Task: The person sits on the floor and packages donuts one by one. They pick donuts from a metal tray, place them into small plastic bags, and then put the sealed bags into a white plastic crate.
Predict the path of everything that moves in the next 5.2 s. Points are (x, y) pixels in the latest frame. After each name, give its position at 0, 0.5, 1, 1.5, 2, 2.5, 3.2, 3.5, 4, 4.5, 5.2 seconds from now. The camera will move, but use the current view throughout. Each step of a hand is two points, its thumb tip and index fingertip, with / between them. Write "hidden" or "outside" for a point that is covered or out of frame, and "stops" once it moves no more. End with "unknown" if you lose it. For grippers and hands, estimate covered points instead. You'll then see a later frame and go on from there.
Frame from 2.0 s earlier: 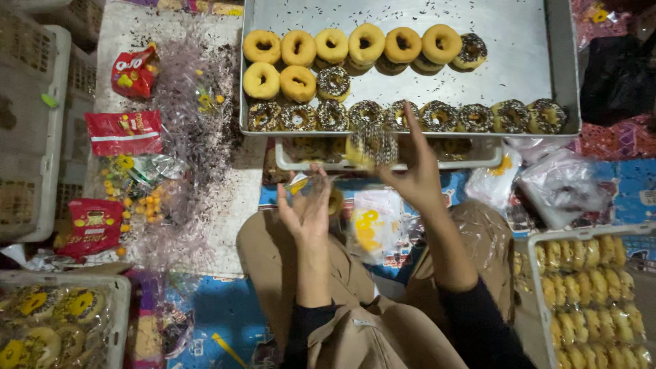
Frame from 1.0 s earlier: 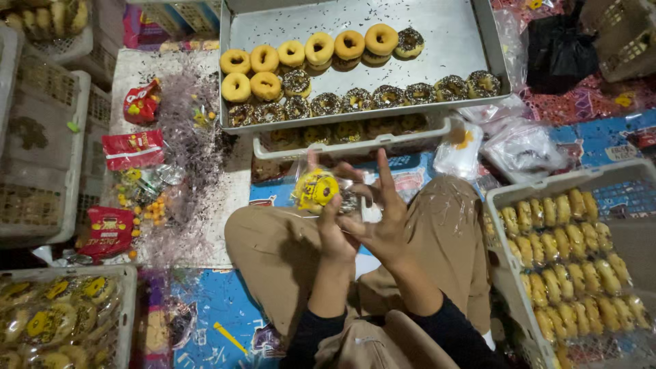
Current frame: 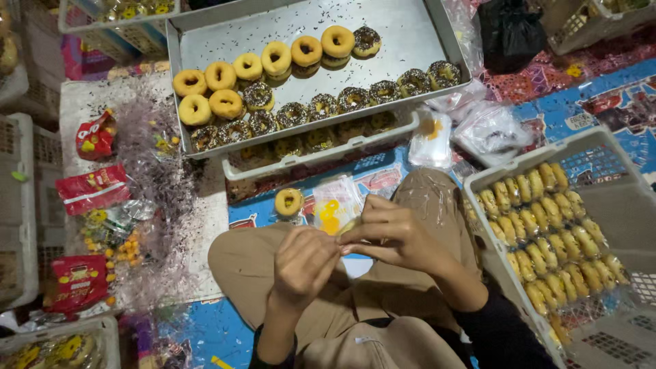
chocolate sprinkle donut: (278, 235) (271, 249) (277, 253) (290, 196) (276, 285) (604, 257) hidden hidden hidden hidden hidden
clear plastic bag with yellow logo: (340, 236) (270, 244) (277, 255) (290, 198) (276, 285) (604, 257) hidden hidden hidden hidden hidden
stack of bagged donuts: (289, 202) (289, 202) (289, 202) (287, 204) (263, 266) (592, 268) hidden hidden hidden hidden hidden
clear plastic bag with yellow logo: hidden hidden hidden hidden hidden hidden hidden (322, 213) (333, 210) (341, 220) (353, 241)
left hand: (341, 250)/(334, 247) (241, 222)/(245, 225) (262, 260)/(258, 269) (294, 190)/(285, 194) (286, 286)/(254, 248) (380, 265)/(366, 218) (328, 245)/(322, 231) (345, 253)/(336, 231) (341, 234)/(336, 215) (318, 209)/(319, 204) (338, 230)/(354, 231)
right hand: (352, 254)/(347, 239) (352, 198)/(348, 189) (293, 253)/(298, 262) (287, 198)/(309, 189) (274, 298)/(253, 253) (602, 273)/(625, 260) (571, 263)/(594, 238) (333, 210)/(329, 203) (343, 208)/(345, 204) (353, 213)/(349, 205) (355, 254)/(348, 244)

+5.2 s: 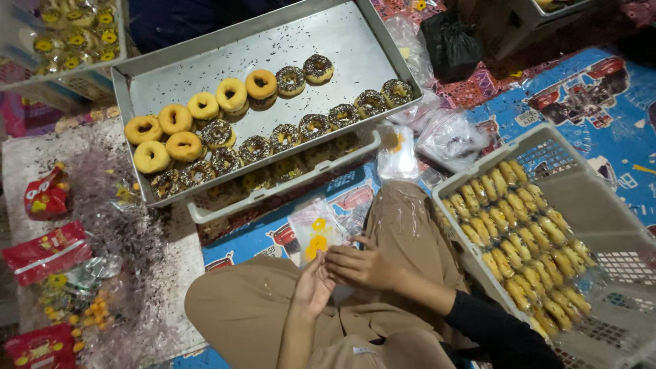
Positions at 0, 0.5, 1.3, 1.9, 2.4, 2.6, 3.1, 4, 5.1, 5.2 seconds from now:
chocolate sprinkle donut: (216, 133) (216, 133) (217, 123) (294, 235) (258, 240) (298, 247) (288, 255) (275, 267) (275, 223) (275, 223)
clear plastic bag with yellow logo: (333, 261) (352, 216) (223, 245) (277, 228) (261, 240) (299, 248) (321, 255) (275, 265) (275, 224) (275, 224)
left hand: (318, 250)/(334, 249) (363, 266)/(371, 247) (198, 249)/(204, 239) (248, 233)/(260, 215) (268, 250)/(265, 211) (294, 252)/(292, 221) (317, 279)/(313, 270) (245, 235)/(247, 235) (313, 252)/(309, 233) (319, 257)/(314, 232)
right hand: (336, 275)/(328, 266) (351, 250)/(367, 212) (212, 132)/(216, 99) (294, 253)/(315, 203) (307, 256)/(310, 218) (320, 255)/(344, 232) (340, 260)/(327, 244) (270, 263)/(265, 241) (329, 204)/(330, 197) (329, 201)/(330, 196)

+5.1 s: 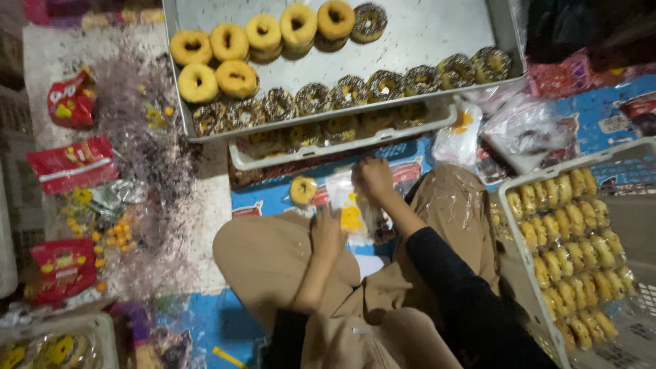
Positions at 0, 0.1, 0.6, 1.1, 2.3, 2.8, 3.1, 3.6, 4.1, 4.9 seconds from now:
chocolate sprinkle donut: (237, 79) (237, 79) (237, 79) (237, 79) (260, 116) (303, 236) (293, 222) (390, 297) (339, 274) (290, 252)
clear plastic bag with yellow logo: (351, 208) (352, 207) (353, 212) (359, 215) (250, 202) (293, 222) (294, 219) (387, 289) (357, 264) (290, 254)
left hand: (339, 227)/(338, 208) (345, 233)/(343, 207) (330, 197)/(318, 193) (388, 228)/(394, 220) (225, 207)/(233, 194) (272, 238)/(264, 201) (311, 238)/(307, 198) (363, 262)/(354, 255) (358, 308)/(357, 300) (274, 265)/(271, 272)
right hand: (360, 178)/(362, 171) (359, 175)/(361, 170) (365, 202)/(361, 196) (374, 240)/(367, 219) (252, 139)/(258, 81) (330, 263)/(341, 211) (353, 253)/(372, 216) (402, 275)/(397, 237) (380, 279)/(377, 273) (319, 242)/(322, 257)

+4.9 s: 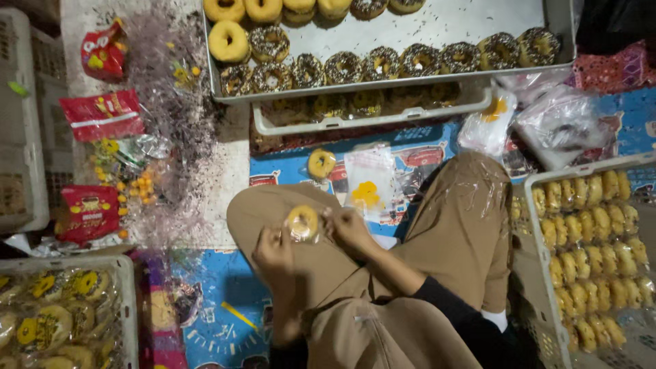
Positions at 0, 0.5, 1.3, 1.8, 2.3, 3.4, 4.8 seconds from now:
chocolate sprinkle donut: (302, 221) (322, 167) (319, 172) stops
clear plastic bag with yellow logo: (302, 223) (322, 168) (319, 173) stops
chocolate sprinkle donut: (406, 3) (406, 3) (406, 3) (406, 3) outside (353, 199) (318, 238)
clear plastic bag with yellow logo: hidden (361, 192) (363, 201) (331, 161) (287, 173) (352, 202) (320, 234)
left hand: (286, 230)/(282, 236) (323, 175)/(308, 159) (369, 195)/(353, 185) (307, 150)/(310, 142) (266, 167)/(276, 161) (361, 208)/(364, 173) (297, 210)/(296, 205)
right hand: (332, 216)/(333, 231) (370, 180)/(371, 169) (375, 205)/(372, 202) (344, 214)/(329, 177) (393, 21)/outside (385, 230)/(415, 196) (329, 222)/(326, 208)

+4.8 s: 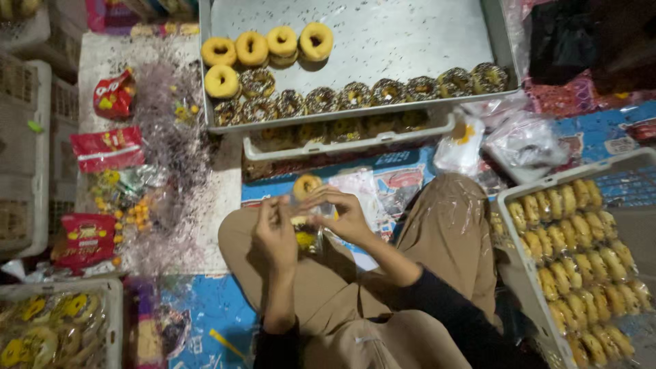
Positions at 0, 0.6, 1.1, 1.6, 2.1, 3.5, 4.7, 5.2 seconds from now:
chocolate sprinkle donut: hidden hidden (284, 217) (403, 241) hidden hidden hidden hidden
clear plastic bag with yellow logo: hidden hidden (284, 217) (403, 241) hidden hidden hidden hidden
chocolate sprinkle donut: (308, 188) (295, 196) (283, 204) (407, 227) hidden hidden hidden hidden
clear plastic bag with yellow logo: (308, 189) (295, 196) (283, 204) (407, 227) hidden hidden hidden hidden
chocolate sprinkle donut: (304, 236) (311, 185) (282, 192) (404, 213) (635, 309) hidden hidden hidden
clear plastic bag with yellow logo: (305, 232) (310, 187) (283, 190) (410, 212) (640, 308) hidden hidden hidden
chocolate sprinkle donut: (356, 96) (356, 96) (356, 96) (356, 96) (356, 96) (356, 96) (367, 87) (348, 180)
clear plastic bag with yellow logo: hidden hidden hidden hidden hidden (343, 213) (267, 193) (308, 177)
left hand: (283, 209)/(283, 205) (299, 188)/(285, 182) (290, 218)/(264, 186) (382, 263)/(376, 216) (415, 232)/(406, 198) (338, 233)/(333, 224) (250, 190)/(254, 184) (290, 178)/(299, 166)
right hand: (314, 220)/(312, 208) (313, 190)/(325, 192) (283, 226)/(297, 189) (406, 250)/(414, 207) (635, 319)/outside (353, 202)/(360, 188) (379, 92)/(340, 68) (351, 197)/(375, 124)

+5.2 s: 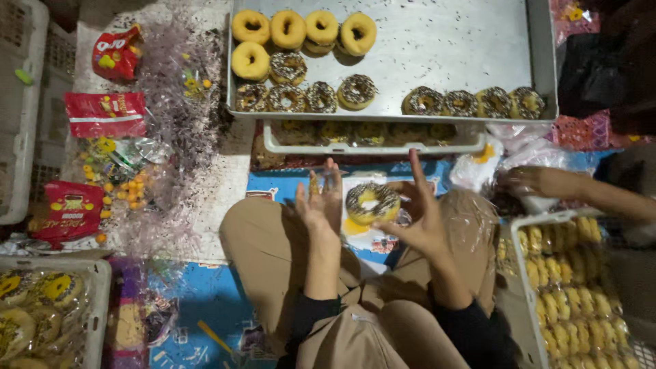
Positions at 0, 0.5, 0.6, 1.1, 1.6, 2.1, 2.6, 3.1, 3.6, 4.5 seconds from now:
chocolate sprinkle donut: (372, 203) (365, 216) (354, 208) (409, 294) hidden hidden hidden (304, 285) (294, 258) (315, 199)
clear plastic bag with yellow logo: (320, 184) (360, 217) (354, 212) (416, 294) (403, 299) (375, 286) (366, 285) (304, 281) (294, 261) (315, 200)
left hand: (299, 184)/(311, 171) (362, 215)/(353, 177) (359, 217)/(353, 180) (395, 250)/(397, 242) (390, 269)/(387, 264) (369, 293)/(367, 298) (362, 288)/(359, 271) (285, 259)/(287, 250) (286, 259)/(276, 268) (356, 229)/(355, 220)
right hand: (375, 224)/(419, 153) (382, 239)/(419, 199) (387, 243)/(419, 206) (416, 270)/(417, 235) (394, 283)/(399, 273) (376, 295)/(371, 286) (376, 290)/(374, 286) (397, 216)/(392, 200) (310, 258)/(317, 236) (356, 206)/(358, 197)

